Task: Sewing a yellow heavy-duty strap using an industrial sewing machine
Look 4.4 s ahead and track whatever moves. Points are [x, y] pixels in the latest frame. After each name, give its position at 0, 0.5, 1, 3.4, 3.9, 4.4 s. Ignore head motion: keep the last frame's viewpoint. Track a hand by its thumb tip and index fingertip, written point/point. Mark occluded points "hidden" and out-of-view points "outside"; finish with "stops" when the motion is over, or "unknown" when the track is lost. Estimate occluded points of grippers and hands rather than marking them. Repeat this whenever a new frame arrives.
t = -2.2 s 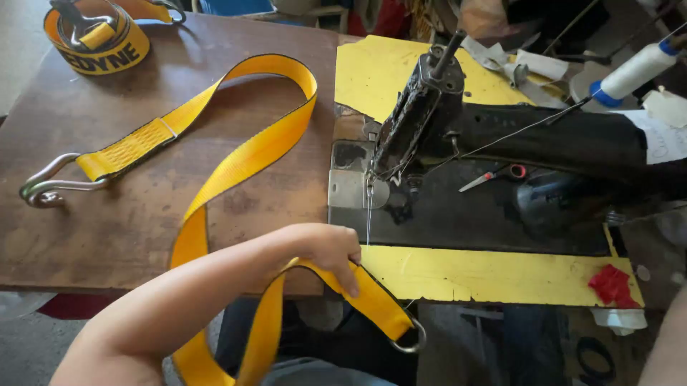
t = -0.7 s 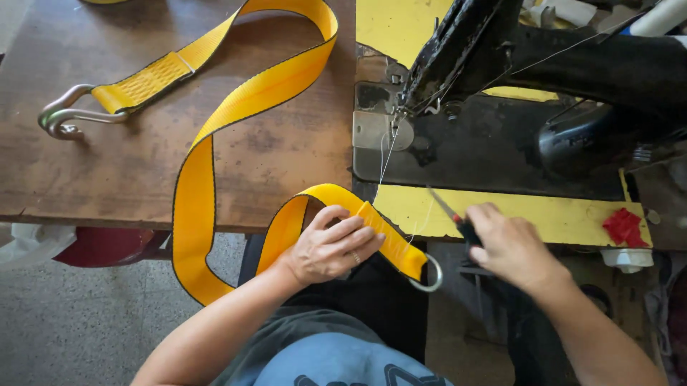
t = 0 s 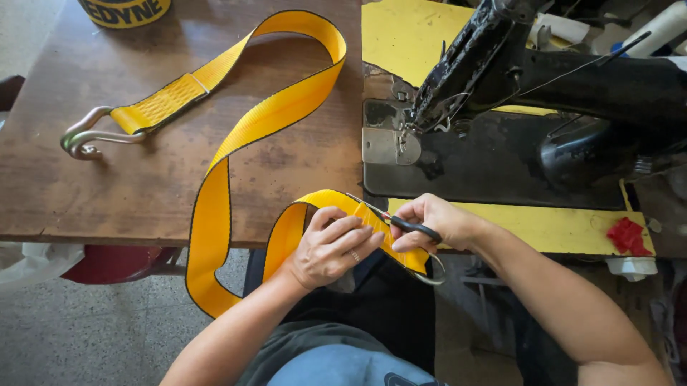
yellow strap with silver hook and ring: [231, 148] [200, 165] [199, 101] [210, 99] stops
red and black scissors: [395, 221] [500, 208] [518, 172] hidden [515, 178] [515, 178]
left hand: [372, 241]/[383, 240] [134, 30]/[113, 53] outside/[165, 3] unknown
right hand: [393, 253]/[395, 242] [484, 234]/[499, 209] [517, 194]/[529, 195] [341, 226]/[345, 216] [283, 174]/[336, 106] [333, 188]/[344, 150]

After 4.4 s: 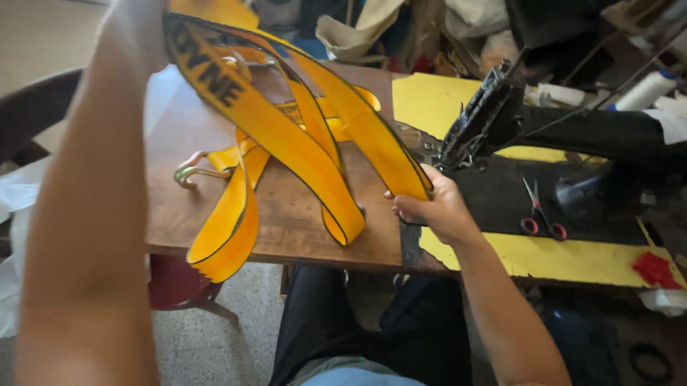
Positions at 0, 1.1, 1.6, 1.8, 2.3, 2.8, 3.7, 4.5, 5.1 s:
yellow strap with dark hook and ring: [274, 123] [282, 158] [291, 162] [291, 160] [301, 158] [303, 158] [300, 158] [296, 157] [291, 163]
left hand: [246, 37]/[196, 12] [407, 227]/[409, 197] [425, 219]/[432, 209] [430, 205]/[420, 191] [407, 198]/[402, 199] [418, 197]/[416, 177] [423, 183]/[422, 183] [437, 215]/[441, 199] [432, 214]/[437, 198]
right hand: [391, 204]/[400, 176] [451, 211]/[449, 200] [451, 208]/[443, 199] [455, 203]/[445, 197] [457, 205]/[449, 199] [459, 203]/[450, 198] [458, 203]/[449, 196] [459, 195]/[448, 187] [460, 201]/[454, 193]

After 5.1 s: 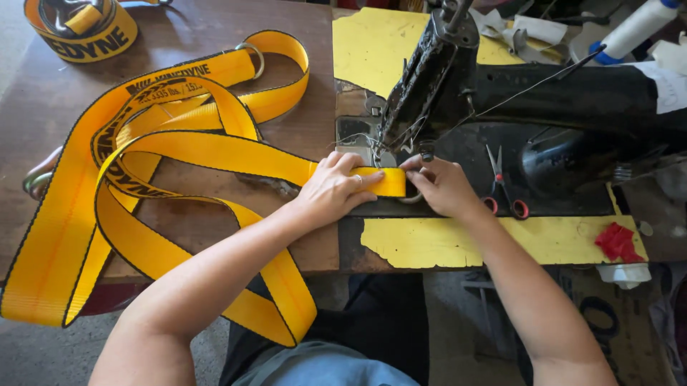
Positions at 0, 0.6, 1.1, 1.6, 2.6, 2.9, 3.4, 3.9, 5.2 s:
left hand: [374, 198]/[381, 176] [368, 185]/[368, 172] [372, 188]/[375, 174] [372, 182]/[370, 174] [374, 167]/[369, 166] [379, 176]/[371, 173] [373, 137]/[371, 137] [376, 187]/[374, 175] [376, 186]/[371, 178]
right hand: [409, 176]/[403, 167] [404, 163]/[387, 156] [402, 161]/[397, 155] [379, 165]/[392, 161] [377, 179]/[381, 163] [378, 180]/[379, 162] [377, 179]/[389, 162] [384, 188]/[390, 161] [395, 101]/[399, 88]

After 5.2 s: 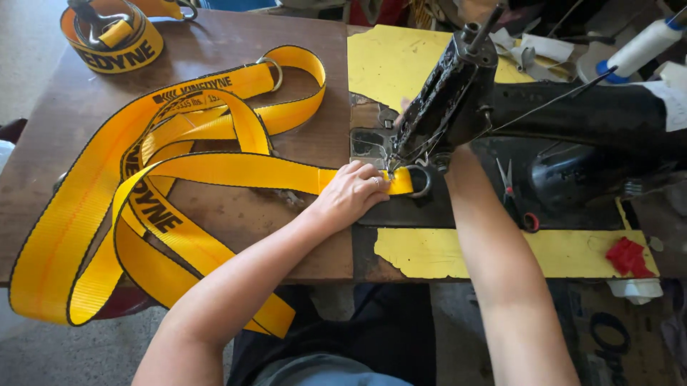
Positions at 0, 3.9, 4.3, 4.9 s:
yellow strap with dark hook and ring: [204, 168] [202, 159] [200, 155] [202, 150]
left hand: [390, 197]/[384, 189] [389, 190]/[386, 159] [388, 189]/[387, 158] [384, 185]/[389, 155]

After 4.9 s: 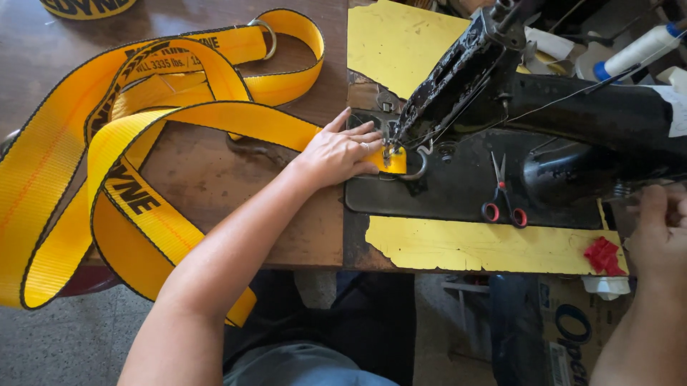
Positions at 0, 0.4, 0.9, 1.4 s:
right hand: [653, 188]/[647, 197] [632, 188]/[644, 184] [609, 194]/[624, 192] [607, 191]/[612, 195]

